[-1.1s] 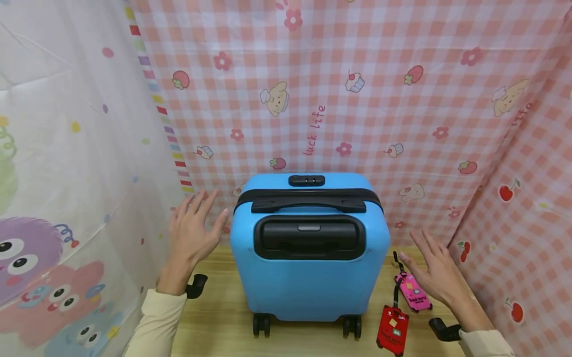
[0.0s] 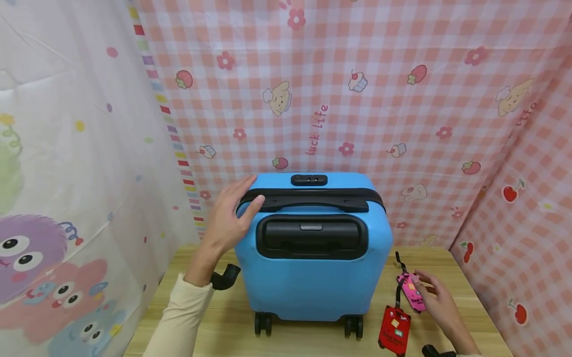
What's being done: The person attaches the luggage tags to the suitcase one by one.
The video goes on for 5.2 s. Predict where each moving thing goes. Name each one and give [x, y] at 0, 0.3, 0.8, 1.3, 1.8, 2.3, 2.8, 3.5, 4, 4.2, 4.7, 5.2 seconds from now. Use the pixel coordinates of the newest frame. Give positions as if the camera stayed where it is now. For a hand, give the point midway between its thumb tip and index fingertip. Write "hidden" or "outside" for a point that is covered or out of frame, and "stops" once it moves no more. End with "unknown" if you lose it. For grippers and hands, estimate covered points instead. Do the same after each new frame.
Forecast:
red luggage tag: [394, 330] [394, 330] [394, 330] [394, 330] [394, 330] [395, 329] [398, 329] [394, 324] [394, 321] [394, 314] [396, 287] [404, 272]
left hand: [259, 188] [269, 190] [273, 195] stops
right hand: [406, 269] [407, 276] [401, 290] [393, 297] [389, 303] [391, 303] [387, 302] [384, 300] [389, 297] [389, 290] [394, 263] [404, 244]

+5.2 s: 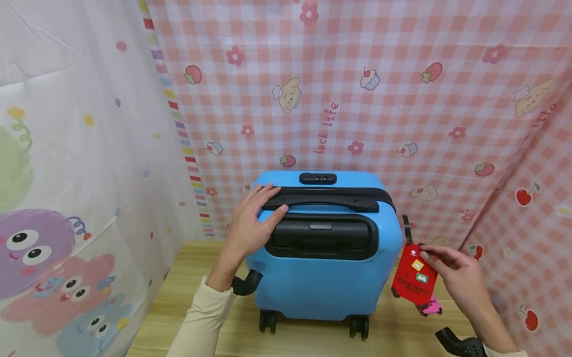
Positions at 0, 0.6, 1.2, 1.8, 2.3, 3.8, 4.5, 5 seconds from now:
red luggage tag: [416, 276] [426, 255] [400, 256] [369, 268] [353, 278] [319, 247] [318, 247] [314, 247]
right hand: [414, 246] [424, 226] [397, 222] [364, 232] [347, 241] [311, 213] stops

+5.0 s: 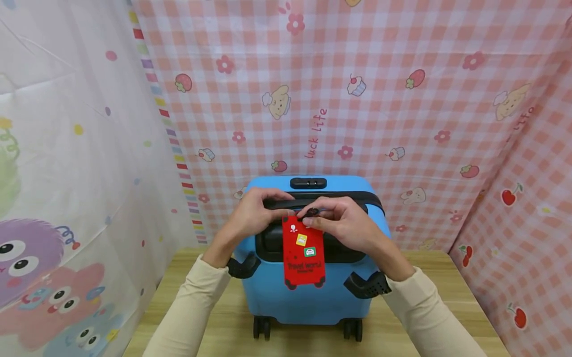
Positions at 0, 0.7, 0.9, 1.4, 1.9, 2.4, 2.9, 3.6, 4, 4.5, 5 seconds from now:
red luggage tag: [304, 250] [300, 251] [297, 252] [294, 251] [295, 248] [278, 244] [274, 241] [280, 245] stops
left hand: [293, 205] [290, 195] [289, 193] [287, 189] [285, 183] [286, 190] [284, 192] stops
right hand: [300, 218] [300, 218] [297, 218] [294, 220] [287, 217] [284, 212] [290, 196] [293, 195] [293, 196] stops

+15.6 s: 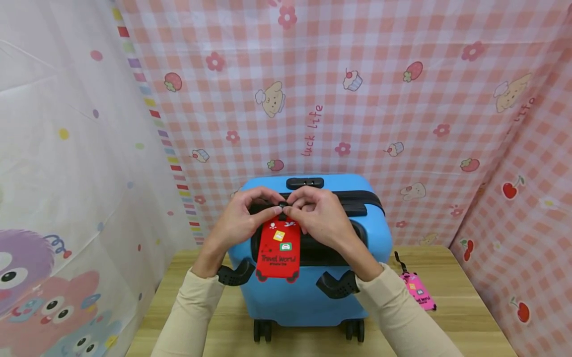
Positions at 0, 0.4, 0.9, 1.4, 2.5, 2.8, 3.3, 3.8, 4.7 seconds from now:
right hand: [285, 206] [284, 207] [284, 207] [286, 206] [288, 199] [299, 203] [335, 205] [369, 204] [409, 231]

